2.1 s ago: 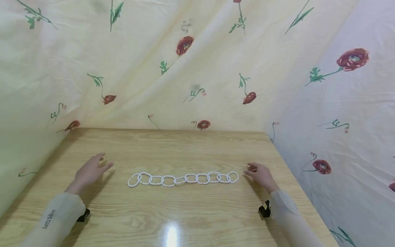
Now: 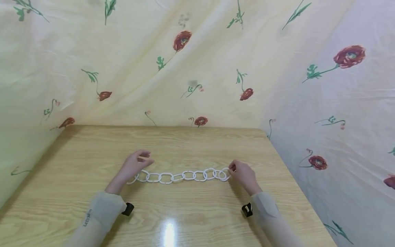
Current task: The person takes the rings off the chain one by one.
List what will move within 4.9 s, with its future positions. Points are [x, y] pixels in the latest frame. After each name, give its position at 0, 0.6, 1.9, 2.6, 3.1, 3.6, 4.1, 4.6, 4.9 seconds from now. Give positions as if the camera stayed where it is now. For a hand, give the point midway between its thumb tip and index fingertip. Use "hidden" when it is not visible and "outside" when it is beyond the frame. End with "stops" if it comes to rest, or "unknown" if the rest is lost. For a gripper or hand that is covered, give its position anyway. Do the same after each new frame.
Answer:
white plastic ring chain: [173, 177] [173, 177] [160, 176] stops
white plastic ring: [225, 174] [222, 170] [211, 163] [202, 165] [200, 167] [200, 165] [199, 161] stops
white plastic ring: [220, 175] [220, 175] [207, 172] [200, 173] [199, 173] [198, 174] [196, 172] stops
left hand: [158, 157] [170, 157] [200, 169] [208, 170] [210, 173] [210, 175] [208, 174] [205, 175] [204, 173]
right hand: [236, 170] [231, 167] [220, 162] [213, 163] [210, 164] [210, 160] [210, 155] stops

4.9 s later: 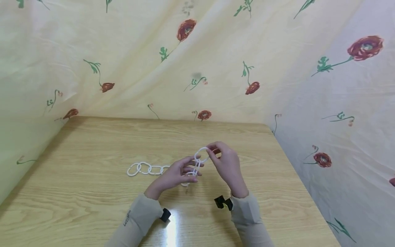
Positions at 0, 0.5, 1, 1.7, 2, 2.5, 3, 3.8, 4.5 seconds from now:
white plastic ring chain: [165, 169] [165, 169] [173, 172] stops
white plastic ring: [202, 154] [202, 154] [199, 153] [198, 153] [197, 154] [195, 153] stops
white plastic ring: [197, 166] [196, 165] [192, 160] [190, 154] [189, 154] [188, 154] [187, 151] stops
white plastic ring: hidden [188, 173] [186, 168] [184, 162] [183, 162] [182, 161] [181, 160] [179, 158] [177, 157]
left hand: [206, 168] [204, 168] [201, 163] [200, 156] [199, 156] [199, 155] [197, 153] stops
right hand: [213, 149] [213, 149] [211, 150] [210, 151] [208, 151] [205, 153] stops

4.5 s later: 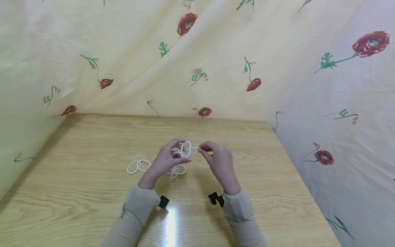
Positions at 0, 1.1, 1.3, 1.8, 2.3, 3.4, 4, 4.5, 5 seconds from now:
white plastic ring: [194, 150] [197, 148] [198, 148] [207, 146] [211, 146] [214, 151] stops
right hand: [205, 149] [209, 147] [211, 147] [218, 145] [221, 145] [226, 150] [227, 153] [228, 153] [222, 147]

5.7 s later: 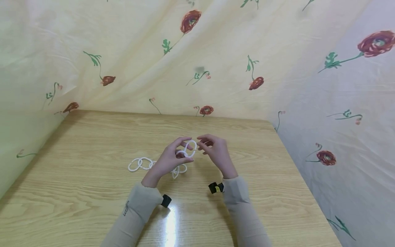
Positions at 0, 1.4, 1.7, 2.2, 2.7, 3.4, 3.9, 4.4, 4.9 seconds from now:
white plastic ring: [191, 149] [193, 150] [193, 149] [194, 147] [197, 146] [204, 141] [204, 140] [202, 139] [199, 141]
white plastic ring: [181, 154] [183, 155] [184, 155] [185, 155] [187, 154] [192, 150] stops
right hand: [204, 141] [201, 144] [202, 143] [205, 141] [207, 140] [213, 137] [214, 135] [211, 137] [207, 138]

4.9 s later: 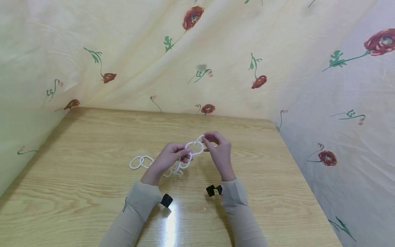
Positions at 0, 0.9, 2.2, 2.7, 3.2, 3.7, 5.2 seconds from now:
white plastic ring: [201, 140] [199, 143] [219, 136] [228, 140] [232, 145] [232, 151] [223, 153]
right hand: [209, 137] [207, 138] [231, 133] [240, 139] [243, 145] [244, 150] [233, 149]

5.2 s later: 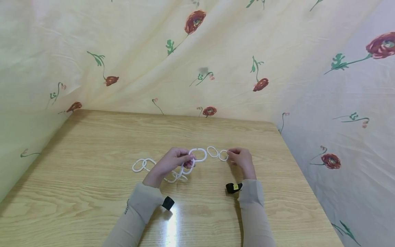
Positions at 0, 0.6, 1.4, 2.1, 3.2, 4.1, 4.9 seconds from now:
white plastic ring: [197, 155] [197, 155] [191, 155] [190, 156] [193, 151] [193, 146] [190, 148]
left hand: [200, 159] [200, 159] [195, 158] [193, 168] [190, 165] [185, 158] [184, 155]
right hand: [235, 152] [210, 148] [202, 152] [200, 152] [205, 148] [205, 146] [200, 150]

